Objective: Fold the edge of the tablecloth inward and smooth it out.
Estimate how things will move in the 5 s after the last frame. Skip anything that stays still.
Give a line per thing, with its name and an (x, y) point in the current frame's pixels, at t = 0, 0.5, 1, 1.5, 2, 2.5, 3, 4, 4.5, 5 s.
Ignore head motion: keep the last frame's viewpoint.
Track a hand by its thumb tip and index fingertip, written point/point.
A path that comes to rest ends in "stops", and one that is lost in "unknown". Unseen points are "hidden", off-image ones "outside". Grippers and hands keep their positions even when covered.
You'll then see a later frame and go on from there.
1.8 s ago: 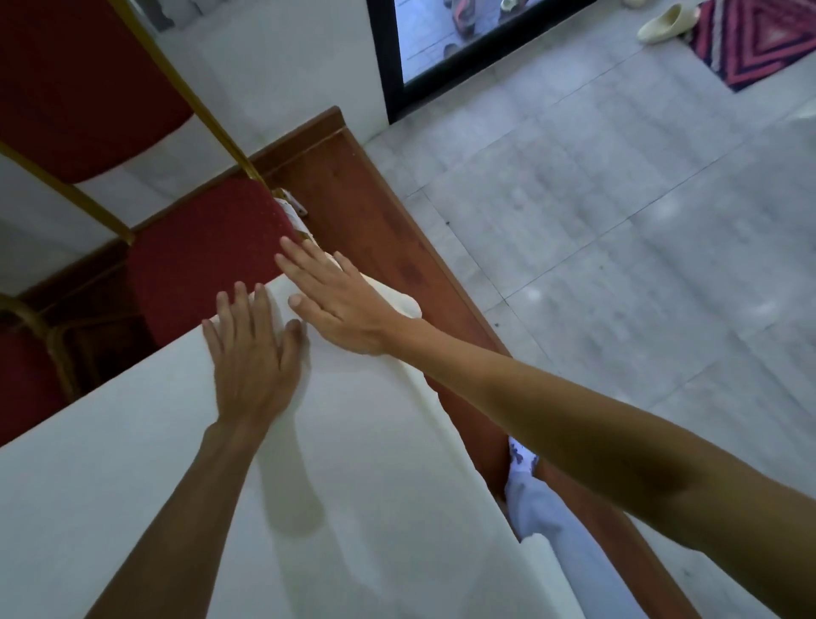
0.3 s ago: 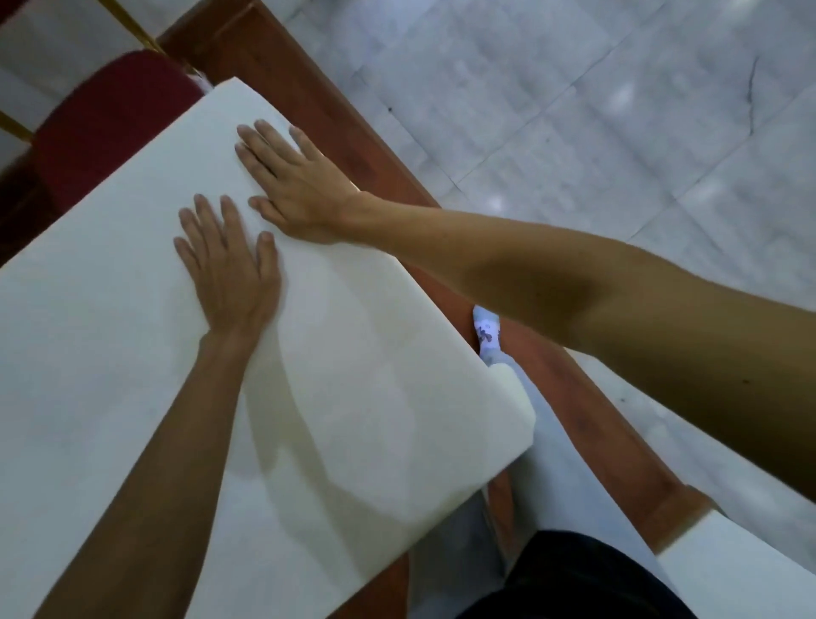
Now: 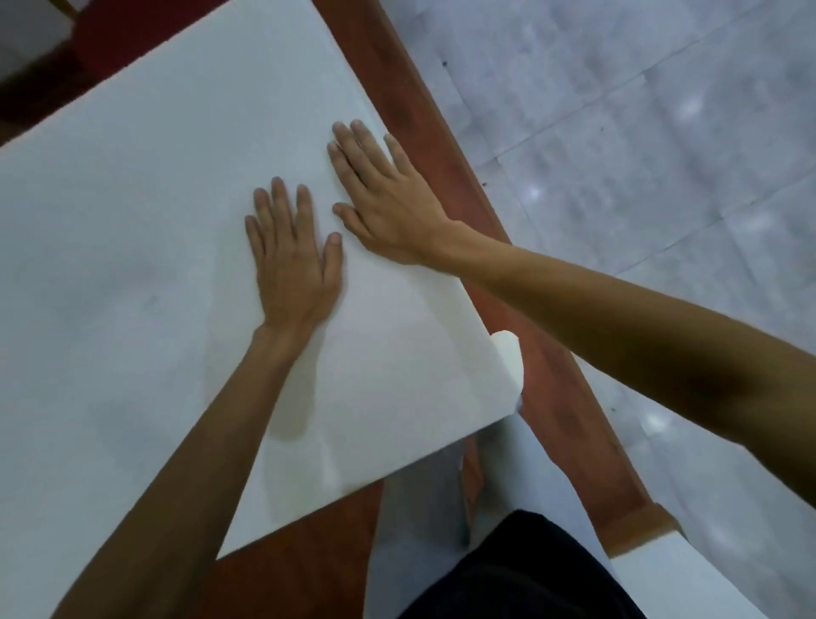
white tablecloth: (191, 281) (191, 281) (214, 298) (222, 286) (220, 284) (219, 293) (225, 295) (228, 290) (234, 297) (236, 290)
left hand: (330, 234)/(296, 190) (435, 374)/(406, 331) (507, 405)/(487, 345) (526, 390)/(501, 329) (525, 387)/(501, 328) (528, 393)/(499, 328) (532, 396)/(500, 329) (533, 394)/(497, 325) (530, 393)/(495, 325) (529, 385)/(484, 317)
right hand: (339, 203)/(343, 149) (444, 361)/(445, 310) (512, 401)/(511, 350) (524, 381)/(516, 359) (516, 386)/(509, 356) (531, 372)/(506, 351) (522, 383)/(509, 366) (530, 394)/(517, 370) (546, 383)/(530, 367) (543, 379)/(531, 370)

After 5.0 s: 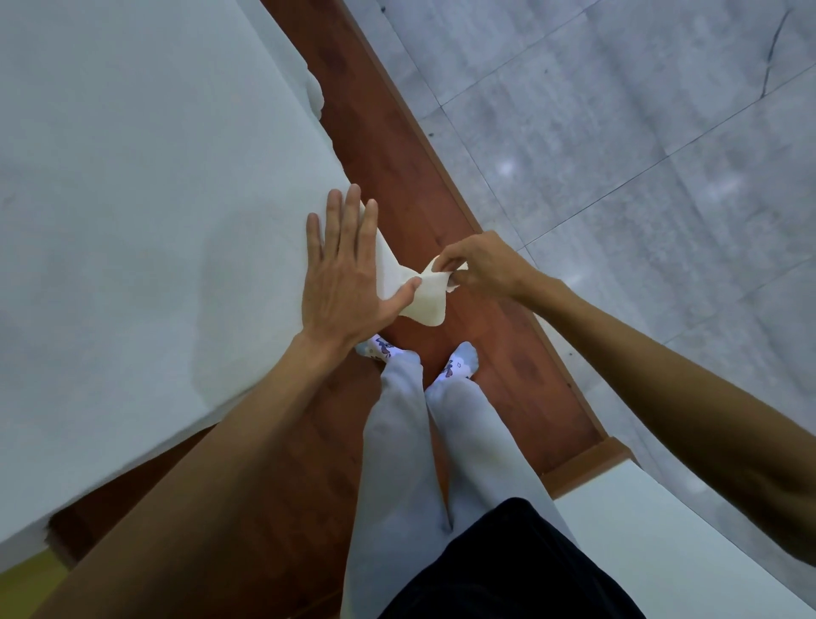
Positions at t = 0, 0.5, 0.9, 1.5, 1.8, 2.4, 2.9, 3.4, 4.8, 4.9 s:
white tablecloth: (153, 230) (161, 209) (186, 202) (233, 196) (243, 192) (216, 235) (216, 237) (243, 191) (218, 181) (216, 179)
left hand: (414, 268)/(363, 198) (408, 263)/(341, 188) (408, 259)/(343, 189) (401, 264)/(343, 189) (406, 257)/(344, 188) (412, 260)/(350, 186) (406, 258)/(350, 184) (400, 259)/(345, 186) stops
right hand: (450, 280)/(437, 272) (420, 245)/(395, 241) (423, 251)/(403, 245) (378, 242)/(392, 246) (412, 266)/(394, 245) (419, 265)/(420, 253) (392, 289)/(399, 280) (403, 236)/(404, 231) (411, 244)/(429, 267) (416, 233)/(428, 251)

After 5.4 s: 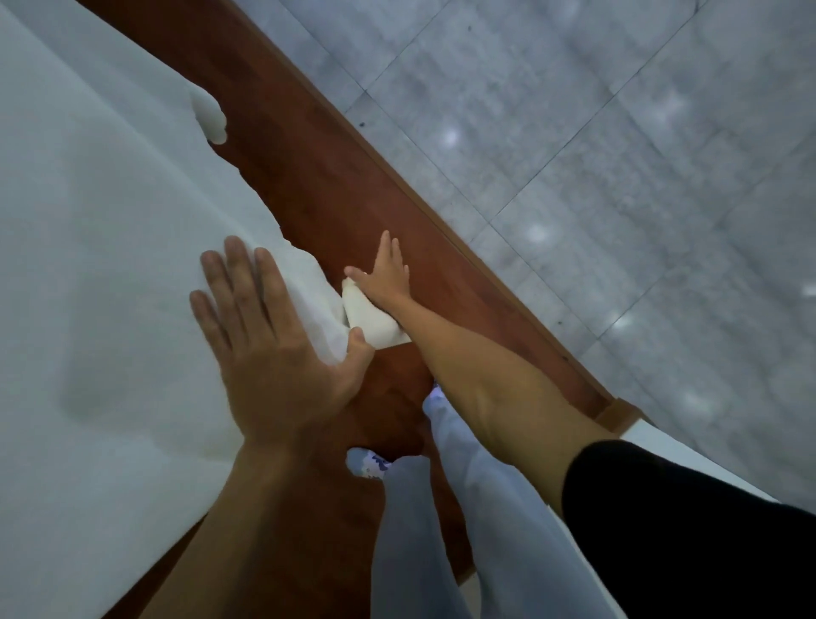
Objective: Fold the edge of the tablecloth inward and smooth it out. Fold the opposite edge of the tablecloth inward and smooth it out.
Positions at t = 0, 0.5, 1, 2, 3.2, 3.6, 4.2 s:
white tablecloth: (115, 287) (154, 282) (121, 281) outside outside stops
left hand: (347, 322)/(251, 248) (338, 303)/(248, 244) (352, 319)/(256, 247) (322, 394)/(256, 304) outside outside outside
right hand: (343, 270)/(388, 241) (362, 315)/(391, 303) (383, 273)/(390, 272) (350, 319)/(370, 259) outside outside outside

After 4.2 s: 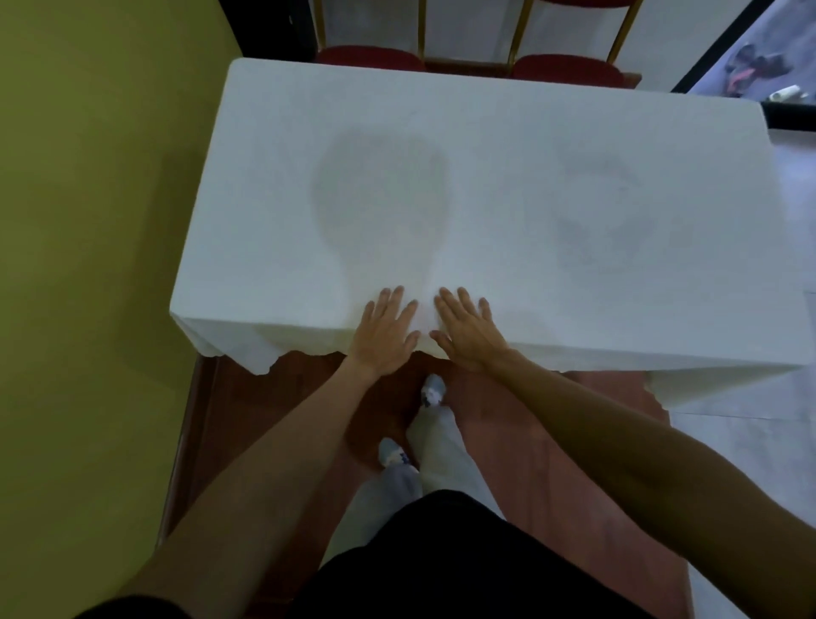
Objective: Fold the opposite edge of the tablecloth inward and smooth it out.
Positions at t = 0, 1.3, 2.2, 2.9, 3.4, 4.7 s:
white tablecloth: (485, 223) (485, 223) (485, 223) (485, 223) (485, 223) (393, 232)
left hand: (415, 332)/(411, 303) (265, 201)/(250, 182) (257, 115)/(259, 92) (256, 133)/(254, 109) (243, 234)/(237, 200) (190, 321)/(188, 308)
right hand: (435, 333)/(441, 300) (407, 189)/(419, 168) (310, 119)/(329, 101) (290, 124)/(306, 97) (270, 208)/(284, 177) (167, 285)/(195, 238)

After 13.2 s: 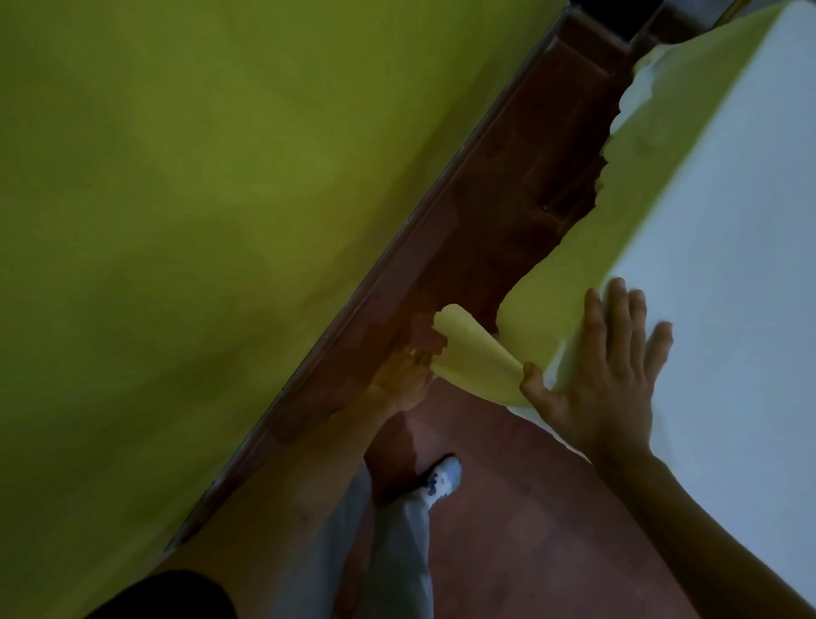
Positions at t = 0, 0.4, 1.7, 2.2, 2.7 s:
white tablecloth: (720, 294) (749, 307) (751, 392) stops
right hand: (529, 360)/(600, 297) (523, 363)/(602, 296) (739, 205)/(776, 177) (782, 104)/(801, 86) (788, 23)/(809, 15)

